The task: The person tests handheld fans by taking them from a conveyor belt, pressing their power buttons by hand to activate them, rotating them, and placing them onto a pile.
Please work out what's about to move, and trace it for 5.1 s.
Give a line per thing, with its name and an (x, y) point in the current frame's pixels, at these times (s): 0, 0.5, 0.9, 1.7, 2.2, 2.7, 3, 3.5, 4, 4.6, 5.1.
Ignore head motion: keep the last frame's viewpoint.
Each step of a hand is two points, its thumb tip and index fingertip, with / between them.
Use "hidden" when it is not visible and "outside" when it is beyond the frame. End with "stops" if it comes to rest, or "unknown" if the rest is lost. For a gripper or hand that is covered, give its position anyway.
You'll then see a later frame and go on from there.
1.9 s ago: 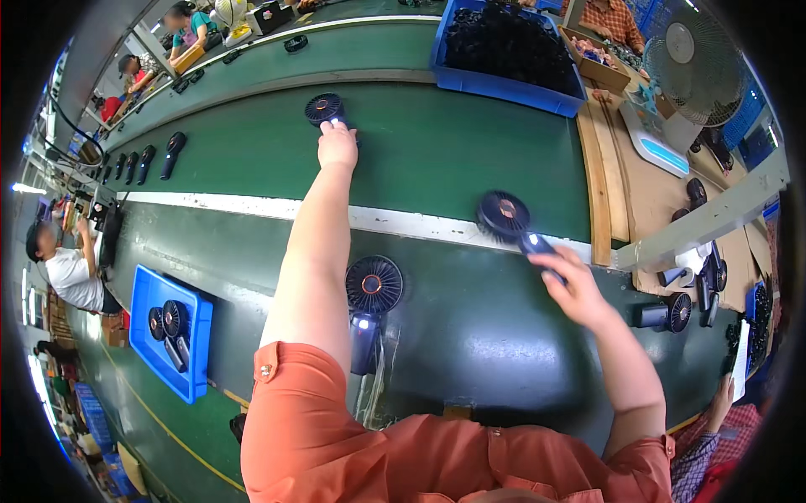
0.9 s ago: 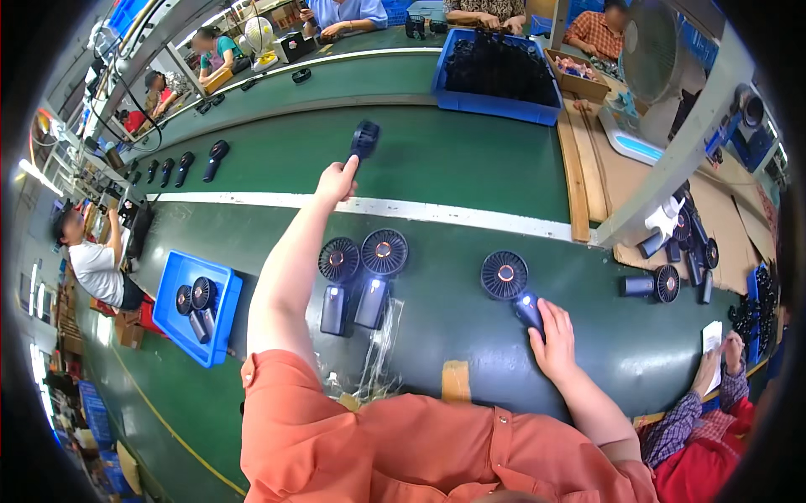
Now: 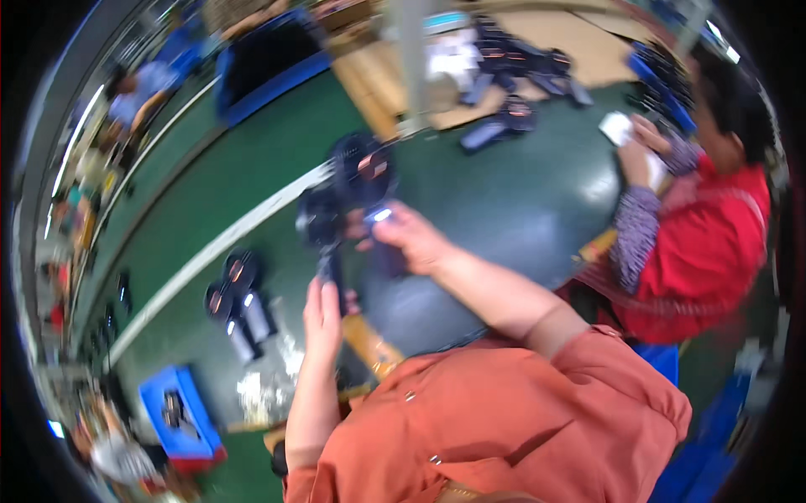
navy handheld fan: (324, 239) (350, 249) (351, 254) (357, 238) (342, 248) (307, 253) (311, 245) stops
navy handheld fan: (371, 196) (378, 213) (381, 210) (397, 195) (374, 204) (366, 209) (372, 211) (373, 214) (372, 215) (372, 212) (376, 207)
left hand: (323, 286)/(332, 276) (361, 288)/(346, 274) (320, 284)/(371, 312) (300, 295)/(316, 296) (364, 270)/(370, 267) (337, 271)/(334, 262) stops
right hand: (373, 228)/(358, 211) (371, 248)/(361, 218) (376, 248)/(363, 217) (387, 233)/(372, 207) (377, 231)/(367, 212) (372, 235)/(366, 230) (379, 235)/(373, 232) (380, 238)/(373, 233) (381, 241)/(372, 233) (379, 233)/(376, 232) (390, 213)/(375, 227)

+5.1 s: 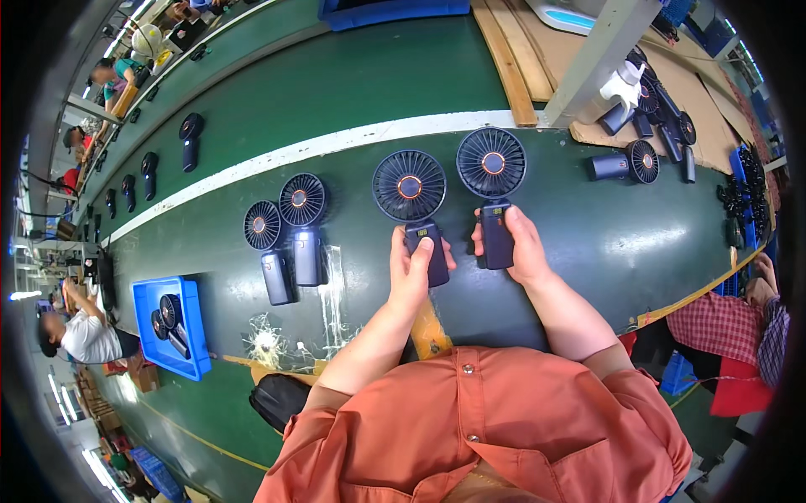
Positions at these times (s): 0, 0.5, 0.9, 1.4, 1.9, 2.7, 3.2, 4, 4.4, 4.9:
navy handheld fan: (416, 213) (415, 213) (450, 229) (456, 223) (527, 197) hidden hidden hidden hidden hidden
navy handheld fan: (494, 192) (486, 193) (493, 229) (495, 227) (540, 194) hidden hidden hidden hidden hidden
navy handheld fan: (268, 246) (268, 246) (268, 246) (268, 246) (268, 246) (299, 228) (362, 220) (398, 203) stops
navy handheld fan: (304, 224) (304, 224) (304, 224) (304, 224) (304, 224) (304, 224) (436, 188) (473, 189) stops
left hand: (428, 239)/(426, 231) (422, 237)/(426, 231) (416, 229)/(465, 266) (421, 230)/(467, 254) (457, 274)/(461, 286) (367, 264)/(341, 249) (365, 260)/(338, 236) (411, 228)/(413, 214) stops
right hand: (509, 208)/(481, 212) (520, 198)/(480, 214) (507, 247)/(469, 245) (504, 252)/(471, 248) (540, 212)/(522, 196) (523, 219)/(513, 195) (462, 219)/(465, 185) (478, 218)/(469, 209) stops

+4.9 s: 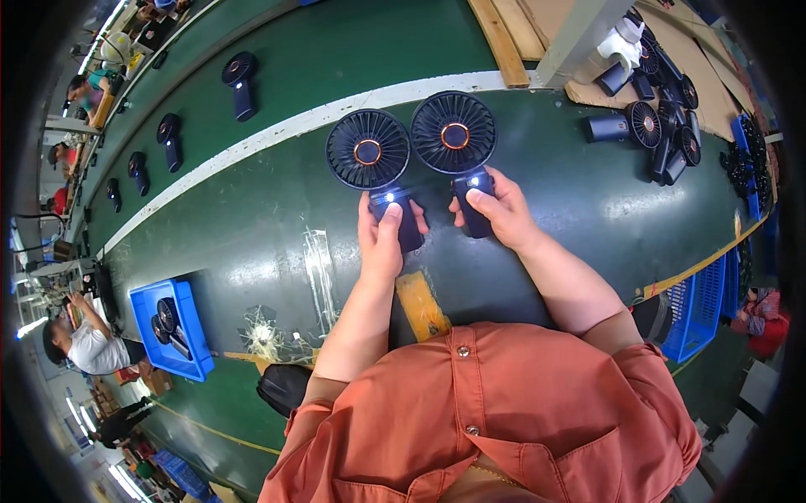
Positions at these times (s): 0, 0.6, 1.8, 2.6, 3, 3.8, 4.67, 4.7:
navy handheld fan: (378, 179) (382, 177) (388, 175) (443, 179) (442, 178) (628, 127) hidden hidden
navy handheld fan: (461, 161) (463, 162) (473, 147) (468, 193) (489, 187) (677, 136) hidden hidden
left hand: (397, 205)/(396, 190) (399, 203)/(398, 190) (403, 204)/(403, 189) (403, 198)/(457, 215) (405, 198)/(454, 214) (432, 218)/(455, 217) (325, 167)/(331, 168) (311, 161)/(314, 163)
right hand: (471, 193)/(461, 184) (472, 191)/(462, 181) (516, 147)/(465, 149) (502, 202)/(463, 202) (497, 200)/(462, 197) (651, 127)/(628, 120) (458, 105)/(448, 90) (448, 102)/(437, 86)

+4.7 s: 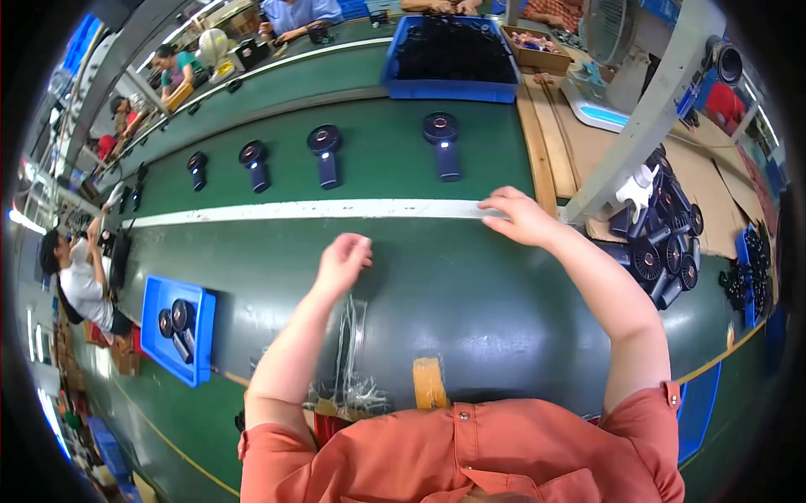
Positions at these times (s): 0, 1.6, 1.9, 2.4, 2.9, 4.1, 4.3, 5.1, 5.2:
navy handheld fan: (442, 142) (507, 278) (526, 276) (525, 279) (522, 279) (521, 281) (519, 281) (507, 259) (501, 259)
navy handheld fan: (325, 152) (315, 292) (327, 289) (324, 287) (324, 284) (286, 286) (288, 286) (403, 280) (419, 281)
navy handheld fan: (254, 163) (292, 271) (298, 268) (293, 270) (290, 273) (257, 291) stops
left hand: (370, 241)/(370, 243) (334, 318)/(309, 294) (342, 310)/(310, 294) (338, 306)/(308, 299) (333, 305)/(305, 306) (302, 303)/(281, 295) (303, 301)/(278, 299) (430, 282)/(435, 273) (438, 285)/(441, 277)
right hand: (490, 221)/(483, 206) (530, 300)/(540, 290) (533, 299)/(542, 289) (532, 300)/(542, 287) (529, 300)/(539, 288) (530, 303)/(539, 291) (529, 303)/(538, 290) (502, 284)/(504, 260) (499, 278)/(494, 261)

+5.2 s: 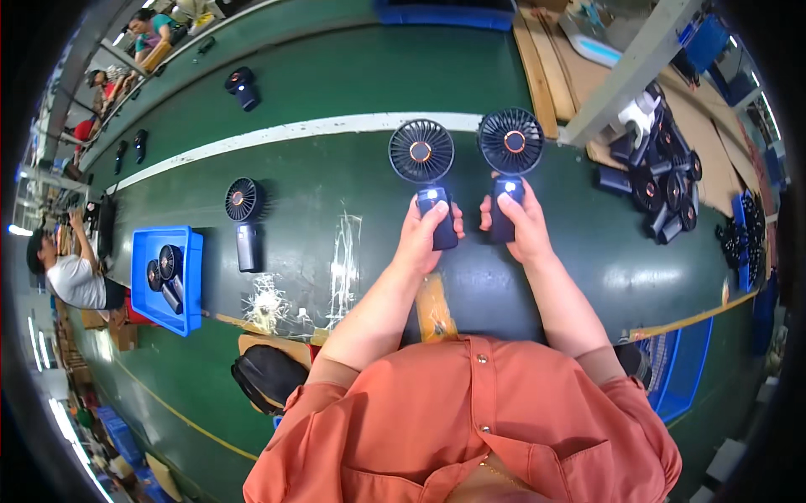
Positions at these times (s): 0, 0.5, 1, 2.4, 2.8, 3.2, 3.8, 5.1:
navy handheld fan: (509, 170) (493, 182) (495, 177) (497, 179) (500, 184) (490, 178) (488, 184) (507, 200)
navy handheld fan: (427, 179) (426, 186) (428, 179) (434, 180) (437, 185) (423, 180) (422, 184) (470, 199)
left hand: (439, 202)/(441, 194) (436, 212)/(439, 203) (437, 206)/(440, 197) (450, 208)/(443, 199) (452, 213)/(445, 204) (432, 205)/(434, 197) (432, 208)/(435, 201) (443, 215)/(480, 236)
right hand: (503, 195)/(497, 179) (497, 205)/(485, 197) (496, 202)/(486, 194) (482, 212)/(487, 200) (487, 215)/(488, 204) (492, 203)/(481, 194) (490, 211)/(482, 199) (519, 211)/(480, 215)

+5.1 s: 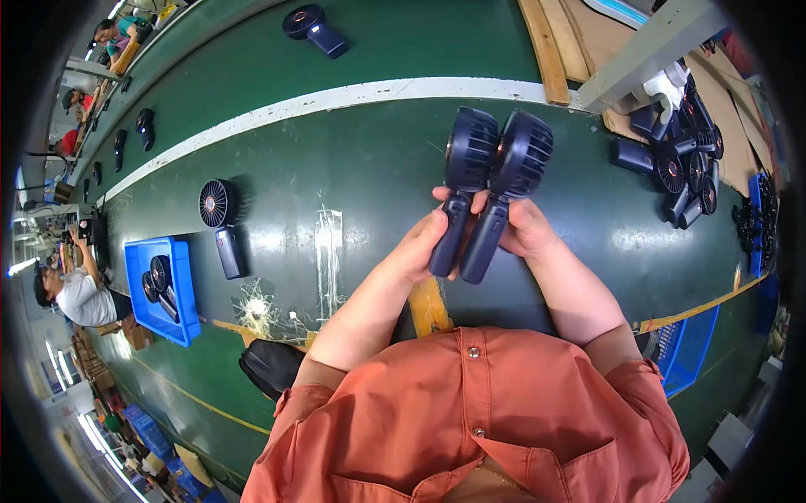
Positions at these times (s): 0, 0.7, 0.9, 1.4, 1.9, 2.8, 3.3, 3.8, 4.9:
navy handheld fan: (509, 186) (514, 170) (499, 184) (719, 167) (685, 130) hidden hidden hidden hidden
navy handheld fan: (463, 182) (470, 166) (460, 171) (682, 164) hidden hidden hidden hidden hidden
navy handheld fan: hidden hidden hidden hidden hidden (682, 96) (542, 279) (551, 260) (514, 268)
left hand: (430, 207)/(478, 222) (471, 226)/(474, 202) (456, 227)/(471, 224) (456, 218)/(470, 229) (468, 231)/(473, 233) (399, 227)/(396, 229) (493, 287)/(503, 251) (520, 298)/(536, 248) (412, 200)/(411, 184)
right hand: (523, 203)/(476, 205) (524, 189)/(486, 185) (519, 204)/(481, 206) (726, 172)/(707, 158) (700, 157)/(699, 152) (672, 102)/(687, 104) (555, 291)/(549, 261) (459, 286)/(450, 254) (543, 283)/(542, 243)

